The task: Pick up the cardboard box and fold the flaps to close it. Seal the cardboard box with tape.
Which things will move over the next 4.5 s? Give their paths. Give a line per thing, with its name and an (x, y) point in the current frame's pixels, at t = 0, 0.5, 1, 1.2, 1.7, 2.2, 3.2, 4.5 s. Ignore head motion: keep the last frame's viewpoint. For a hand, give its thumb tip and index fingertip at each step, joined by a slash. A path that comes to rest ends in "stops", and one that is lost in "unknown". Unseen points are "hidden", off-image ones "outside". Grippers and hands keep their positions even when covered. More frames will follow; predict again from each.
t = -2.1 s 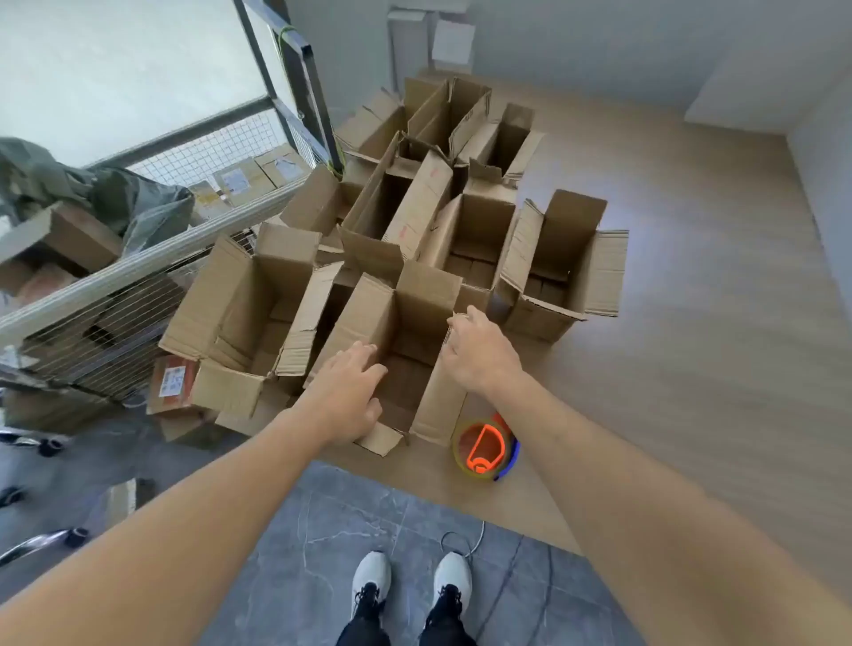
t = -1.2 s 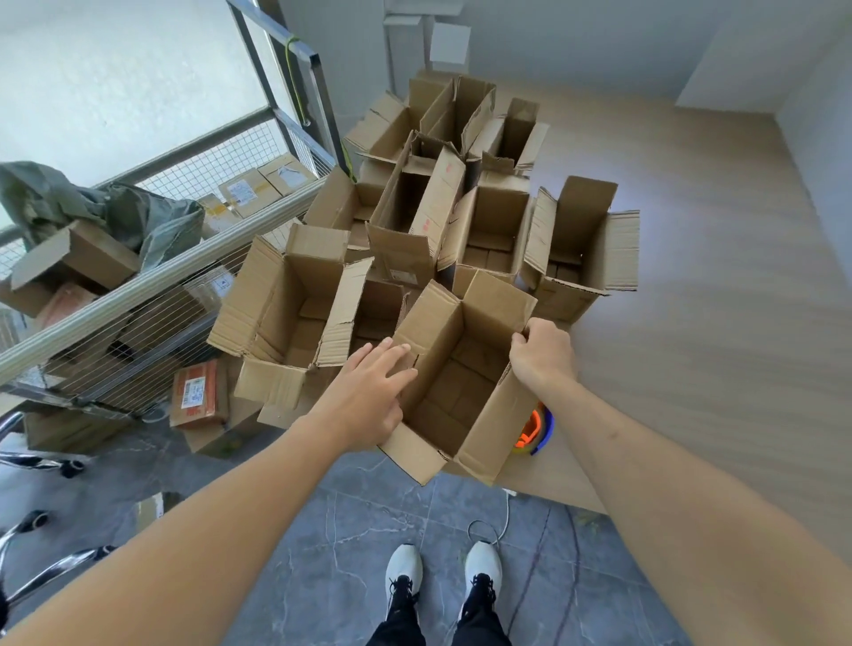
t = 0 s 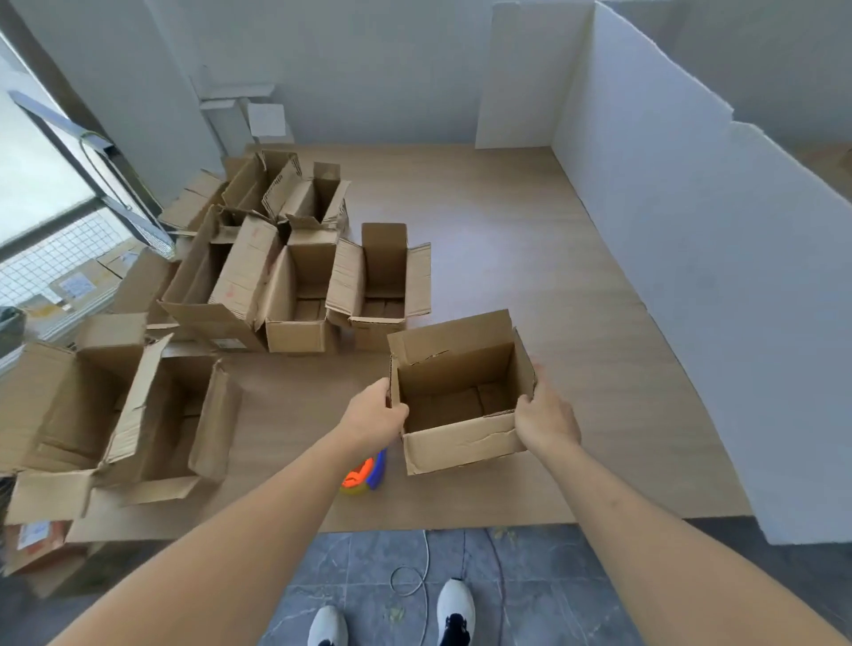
small cardboard box with yellow tape: (461, 394) (444, 414) (428, 415) (427, 407) (424, 408) (414, 418) (430, 414) (411, 415)
blue and orange tape dispenser: (363, 473) (363, 473) (363, 473) (363, 473) (363, 473) (363, 473) (348, 440) (360, 416)
left hand: (399, 408)/(404, 408) (417, 431)/(399, 391) (411, 503)/(382, 399) (407, 456)/(380, 397) (406, 431)/(364, 378) (409, 428)/(350, 358) (359, 476)/(333, 447) (339, 444)/(377, 371)
right hand: (533, 397)/(533, 354) (487, 430)/(484, 380) (455, 441)/(474, 389) (455, 424)/(475, 387) (440, 390)/(484, 335) (419, 398)/(438, 395) (425, 416)/(423, 401) (409, 410)/(393, 400)

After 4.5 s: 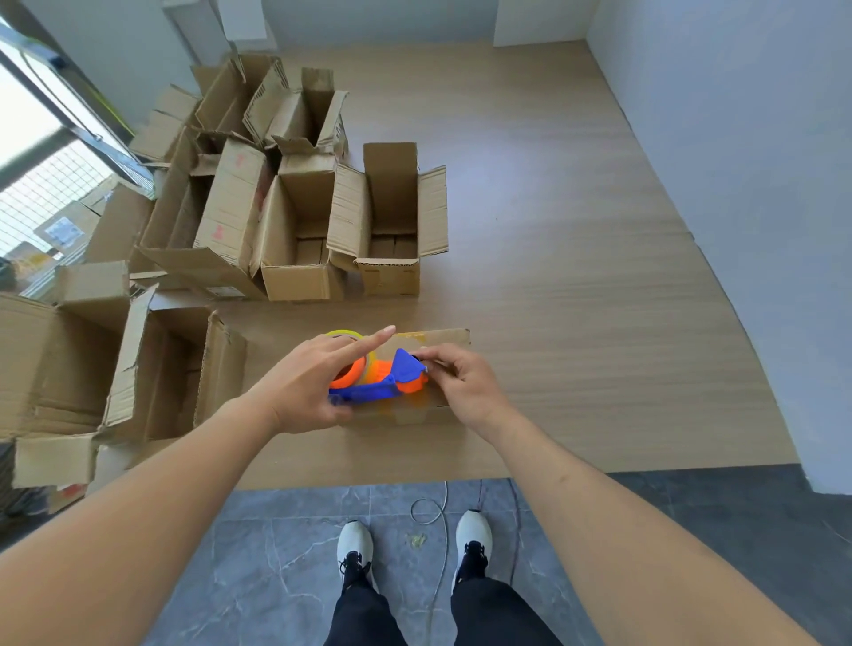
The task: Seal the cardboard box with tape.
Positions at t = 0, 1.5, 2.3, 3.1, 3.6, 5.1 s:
small cardboard box with yellow tape: (429, 366) (428, 382) (428, 382) (428, 382) (429, 366) (403, 371)
blue and orange tape dispenser: (373, 373) (398, 371) (408, 376) (428, 366) (407, 365) (251, 384)
left hand: (351, 404)/(389, 323) (388, 384)/(398, 329) (392, 380)/(412, 332) (401, 380)/(417, 332) (401, 379)/(419, 329) (303, 371)/(321, 351)
right hand: (426, 364)/(409, 354) (437, 355)/(430, 357) (518, 364)/(516, 372) (470, 368)/(474, 367) (464, 344)/(467, 320) (417, 361)/(420, 321)

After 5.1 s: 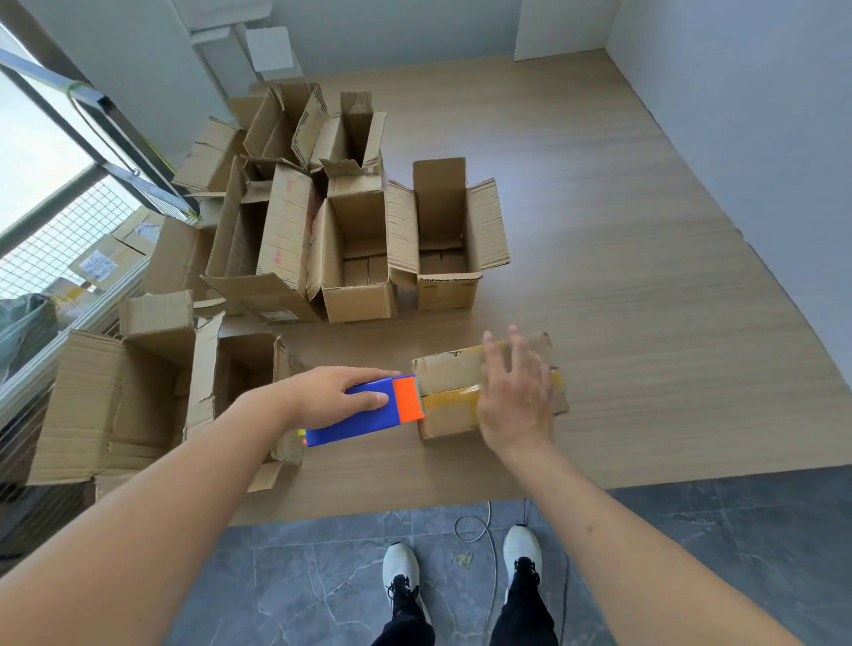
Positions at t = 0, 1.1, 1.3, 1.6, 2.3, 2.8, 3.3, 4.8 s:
small cardboard box with yellow tape: (479, 386) (504, 376) (502, 372) (478, 376) (441, 423) (441, 423) (441, 423) (432, 397)
blue and orange tape dispenser: (365, 410) (365, 435) (365, 423) (357, 416) (357, 447) (382, 489) (326, 522) (362, 490)
left hand: (385, 392)/(397, 371) (391, 406)/(386, 409) (378, 400)/(385, 378) (357, 429)/(370, 368) (349, 465)/(383, 402) (379, 500)/(418, 428) (330, 518)/(361, 469) (373, 475)/(385, 434)
right hand: (493, 376)/(494, 335) (433, 390)/(483, 329) (427, 400)/(476, 331) (444, 451)/(432, 361) (411, 416)/(399, 405) (443, 446)/(439, 441) (541, 465)/(536, 471) (405, 470)/(410, 414)

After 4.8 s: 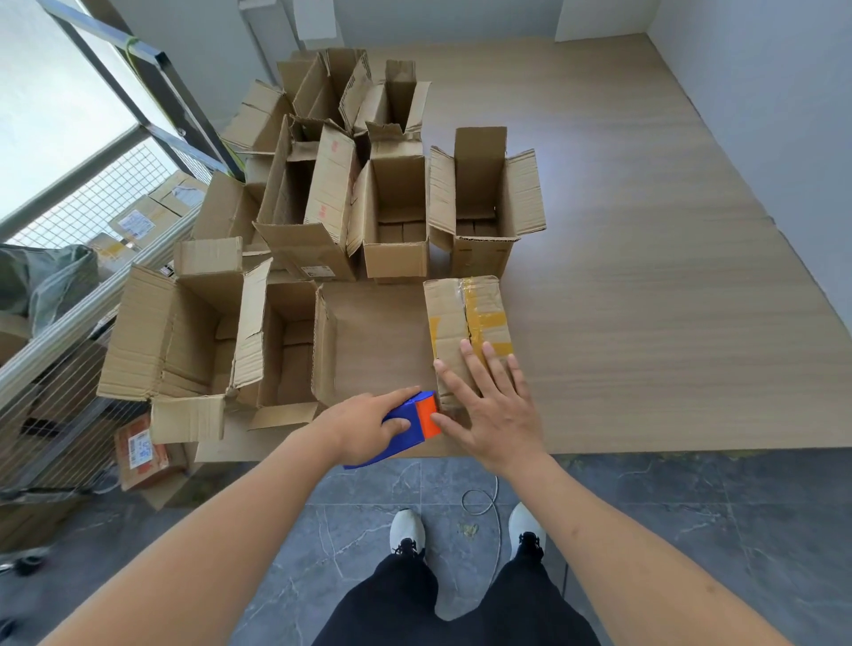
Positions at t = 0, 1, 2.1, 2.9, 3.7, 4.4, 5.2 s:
small cardboard box with yellow tape: (469, 344) (495, 352) (453, 335) stops
blue and orange tape dispenser: (395, 428) (390, 374) (400, 385) (436, 415) (400, 438) (411, 426) (402, 433)
left hand: (407, 414)/(419, 381) (392, 372)/(402, 324) (386, 409)/(426, 359) (421, 428)/(467, 373) (406, 432)/(421, 384) (414, 420)/(431, 377) (402, 429)/(419, 387)
right hand: (437, 412)/(445, 361) (521, 371)/(495, 361) (437, 384)/(436, 374) (472, 387)/(475, 385) (527, 363)/(528, 367) (511, 362)/(512, 324) (470, 394)/(461, 344)

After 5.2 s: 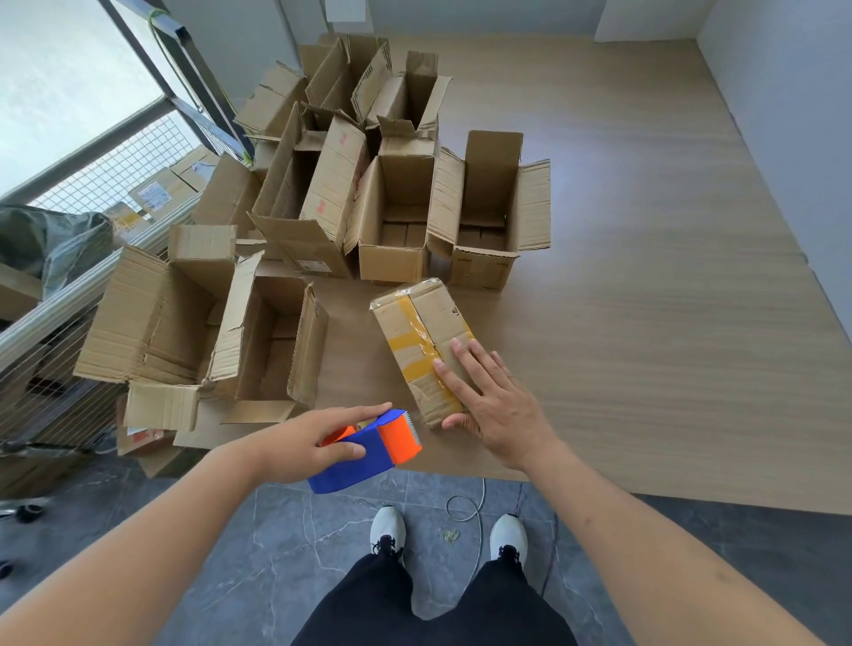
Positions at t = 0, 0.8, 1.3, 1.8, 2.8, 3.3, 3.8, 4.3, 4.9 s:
small cardboard box with yellow tape: (427, 349) (427, 352) (425, 353) (424, 356) (424, 346) (426, 335) (441, 340) (457, 339) (486, 355)
blue and orange tape dispenser: (366, 450) (357, 458) (357, 451) (365, 448) (377, 377) (379, 366) (370, 370) stops
left hand: (367, 445)/(391, 404) (360, 452)/(381, 408) (355, 449)/(375, 405) (373, 432)/(393, 417) (379, 382)/(359, 351) (375, 365)/(360, 338) (444, 418)/(448, 379) (451, 418)/(457, 382) (489, 439)/(495, 383)
right hand: (446, 416)/(444, 361) (444, 412)/(442, 358) (443, 415)/(441, 358) (439, 415)/(440, 357) (414, 417)/(441, 363) (399, 406)/(451, 349) (467, 417)/(468, 363) (492, 410)/(503, 376) (528, 387)/(555, 356)

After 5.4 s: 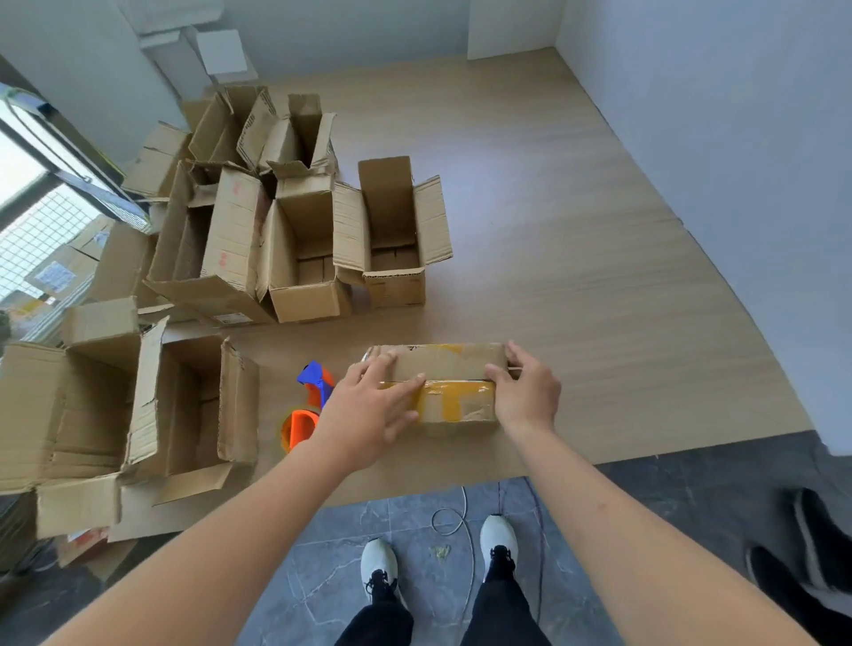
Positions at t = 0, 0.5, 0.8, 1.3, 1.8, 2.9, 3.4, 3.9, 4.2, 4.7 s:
small cardboard box with yellow tape: (442, 382) (442, 387) (442, 377) (449, 363) (457, 357) (460, 360) (459, 359) (457, 355) stops
left hand: (413, 414)/(421, 378) (411, 421)/(431, 385) (426, 448)/(435, 384) (434, 439)/(445, 376) (439, 434)/(452, 381) (458, 432)/(460, 377) (445, 421)/(463, 378) (420, 398)/(458, 368) (405, 399)/(421, 347) (390, 399)/(397, 352)
right hand: (491, 366)/(509, 342) (465, 390)/(483, 363) (461, 380)/(461, 354) (467, 446)/(466, 392) (493, 429)/(504, 383) (479, 427)/(518, 370) (465, 426)/(492, 368) (432, 425)/(495, 374) (428, 421)/(494, 365) (433, 404)/(499, 361)

